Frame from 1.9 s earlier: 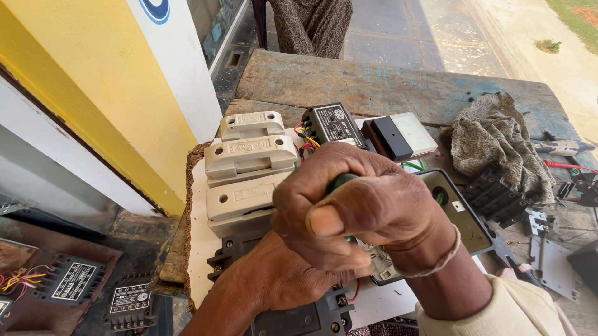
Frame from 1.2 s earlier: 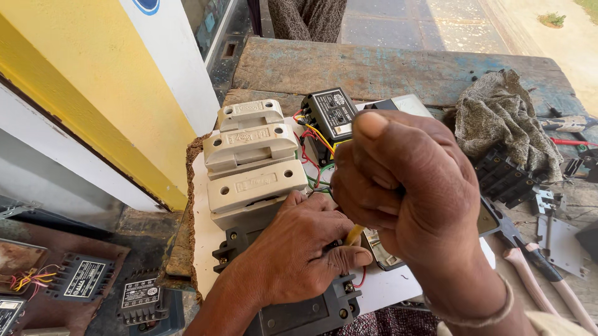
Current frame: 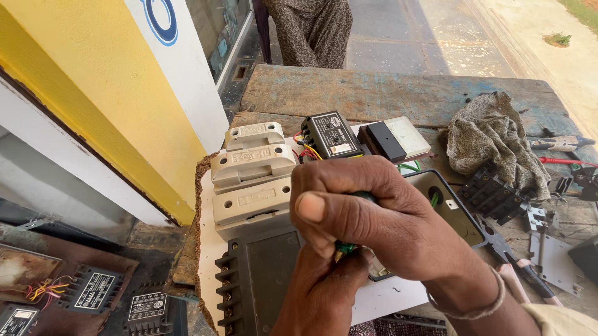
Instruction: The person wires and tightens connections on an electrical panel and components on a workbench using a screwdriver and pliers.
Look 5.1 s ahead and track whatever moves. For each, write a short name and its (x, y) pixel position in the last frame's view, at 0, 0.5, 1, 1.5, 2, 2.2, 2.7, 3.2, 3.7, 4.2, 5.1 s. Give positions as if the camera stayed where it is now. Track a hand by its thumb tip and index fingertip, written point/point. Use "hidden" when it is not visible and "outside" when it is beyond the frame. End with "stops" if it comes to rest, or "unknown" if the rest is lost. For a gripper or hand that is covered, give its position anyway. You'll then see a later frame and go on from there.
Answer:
green-handled screwdriver with yellow shaft: (346, 246) (349, 245) (352, 243) (354, 228) (355, 210) (357, 199) (357, 207) (357, 214) hidden hidden (349, 276)
left hand: (365, 261)/(370, 220) (396, 261)/(393, 229) (387, 232)/(378, 222) (384, 258)/(380, 235) (390, 235)/(378, 219) (393, 244)/(383, 224) (390, 264)/(393, 237) (401, 251)/(393, 240) (396, 278)/(397, 254) (392, 261)/(391, 234) (347, 276)/(349, 257)
right hand: (327, 193)/(340, 241) (335, 174)/(362, 237) (322, 172)/(332, 230) (332, 176)/(367, 239) (345, 169)/(356, 235) (304, 224)/(369, 265) (350, 166)/(370, 241) (334, 219)/(378, 254) (365, 166)/(370, 239) (309, 204)/(354, 249) (390, 169)/(394, 224)

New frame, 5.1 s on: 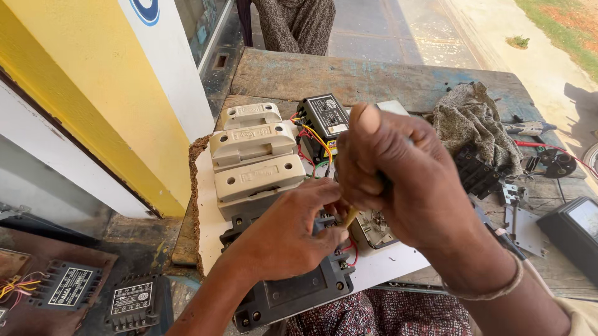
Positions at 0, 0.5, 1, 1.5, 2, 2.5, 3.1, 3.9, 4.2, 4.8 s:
green-handled screwdriver with yellow shaft: (353, 213) (472, 214) (378, 231) (374, 248) (373, 263) (374, 265) (373, 251) (371, 214) (370, 200) (475, 223)
short black wire: hidden (332, 204) (334, 210) (330, 215) (336, 218) (343, 232) (331, 221) (327, 205) (333, 204) (330, 197)
left hand: (342, 233)/(343, 216) (320, 236)/(326, 217) (335, 246)/(323, 218) (343, 252)/(328, 226) (329, 243)/(342, 219) (322, 232)/(345, 222) (323, 219)/(335, 212) (321, 205)/(334, 197) (324, 228)/(331, 213) (324, 251)/(329, 219)
right hand: (393, 108)/(392, 168) (442, 182)/(431, 193) (355, 230)/(356, 214) (349, 241)/(352, 228) (350, 247)/(350, 232) (352, 258)/(349, 241) (350, 252)/(339, 233) (343, 231)/(328, 216) (352, 232)/(337, 220) (358, 223)/(342, 204)

